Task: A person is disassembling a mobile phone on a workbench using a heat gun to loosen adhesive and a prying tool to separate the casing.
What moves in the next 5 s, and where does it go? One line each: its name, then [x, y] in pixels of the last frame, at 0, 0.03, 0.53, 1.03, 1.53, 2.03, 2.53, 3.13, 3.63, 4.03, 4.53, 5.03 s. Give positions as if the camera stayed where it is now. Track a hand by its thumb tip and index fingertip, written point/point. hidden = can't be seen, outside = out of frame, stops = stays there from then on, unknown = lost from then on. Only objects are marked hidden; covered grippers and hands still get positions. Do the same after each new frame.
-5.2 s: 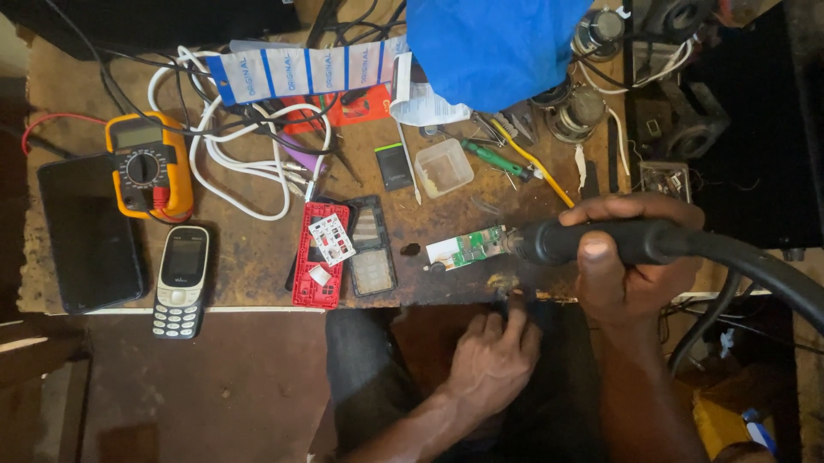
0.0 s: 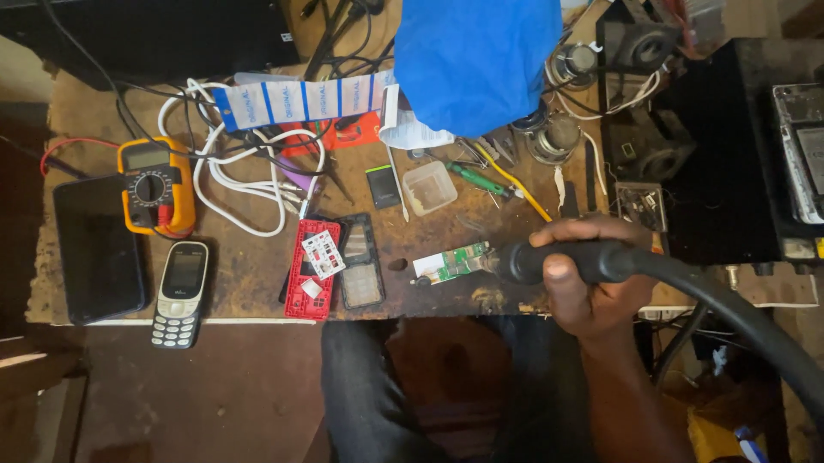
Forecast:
black hot air gun with hose: [566, 261] [566, 261] [560, 258] [556, 256] [559, 264] [552, 264] [550, 262] [561, 262] [564, 266] [557, 268] [551, 265] [559, 263]
right hand: [553, 255]/[573, 229] [552, 255]/[572, 228] [543, 255]/[568, 225] [539, 255]/[562, 222] [547, 264]/[564, 227] [534, 263]/[556, 228] [531, 261]/[551, 226] [544, 258]/[570, 225] [546, 264]/[569, 230] [541, 266]/[562, 231] [536, 264]/[558, 229] [544, 259]/[571, 227]

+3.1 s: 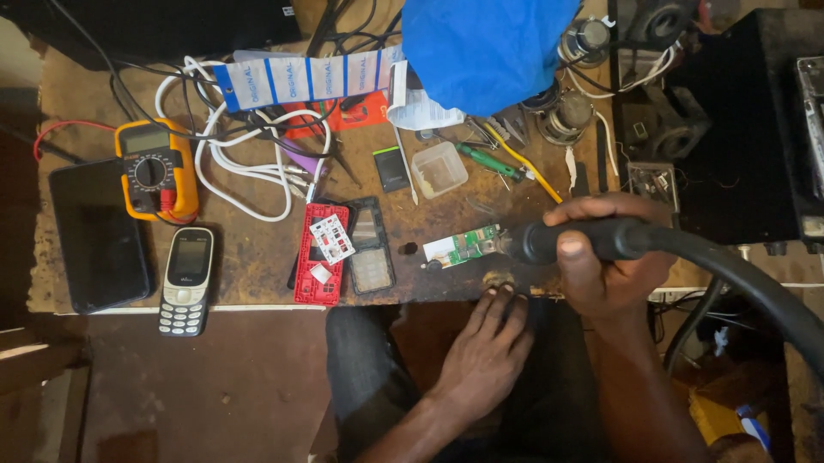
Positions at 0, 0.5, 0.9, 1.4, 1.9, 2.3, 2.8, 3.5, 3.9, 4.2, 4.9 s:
right hand: [563, 237]/[590, 203] [565, 243]/[588, 208] [560, 245]/[581, 209] [555, 243]/[577, 207] [564, 238]/[591, 204] [572, 236]/[602, 203] [575, 238]/[607, 207] [562, 243]/[581, 209] [560, 240]/[583, 205] [575, 234]/[604, 202] [576, 234]/[605, 202]

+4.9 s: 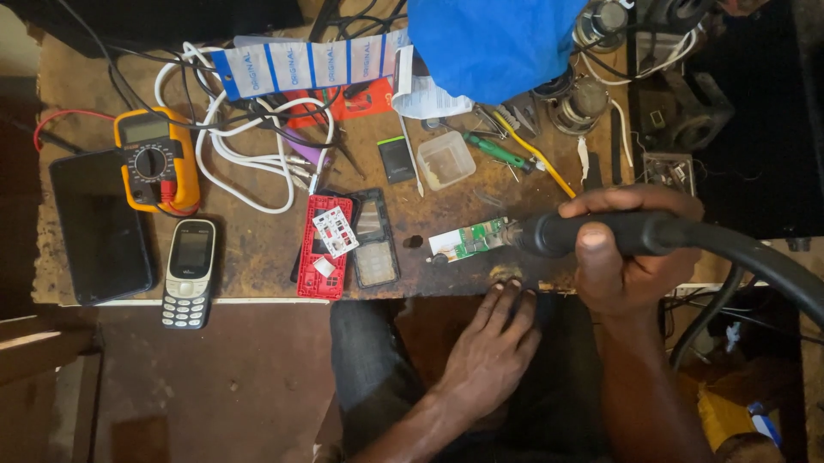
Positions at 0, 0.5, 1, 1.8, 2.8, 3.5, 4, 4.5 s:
black hot air gun with hose: [599, 233] [596, 236] [593, 233] [573, 223] stops
right hand: [589, 229]/[621, 195] [587, 230]/[617, 198] [584, 228]/[614, 196] [563, 218]/[588, 185] stops

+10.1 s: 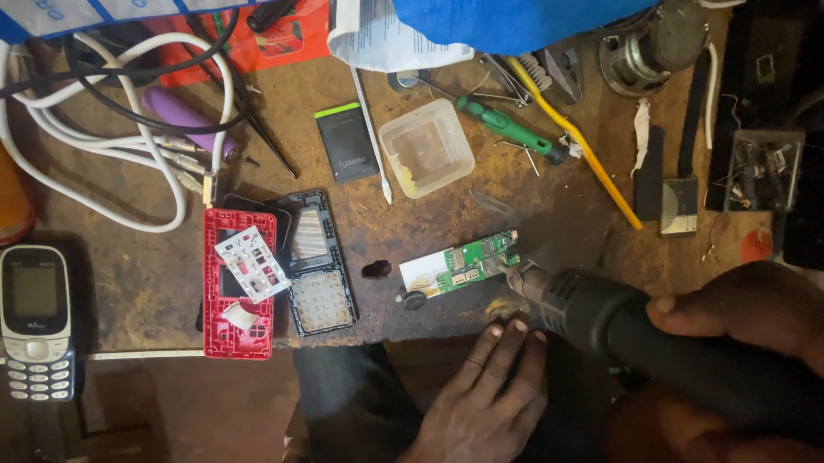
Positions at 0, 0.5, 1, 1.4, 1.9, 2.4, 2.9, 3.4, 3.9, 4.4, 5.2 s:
black hot air gun with hose: hidden hidden hidden [671, 352] [685, 338] [682, 331] [676, 335] [671, 332] [663, 335] [659, 344] [680, 330]

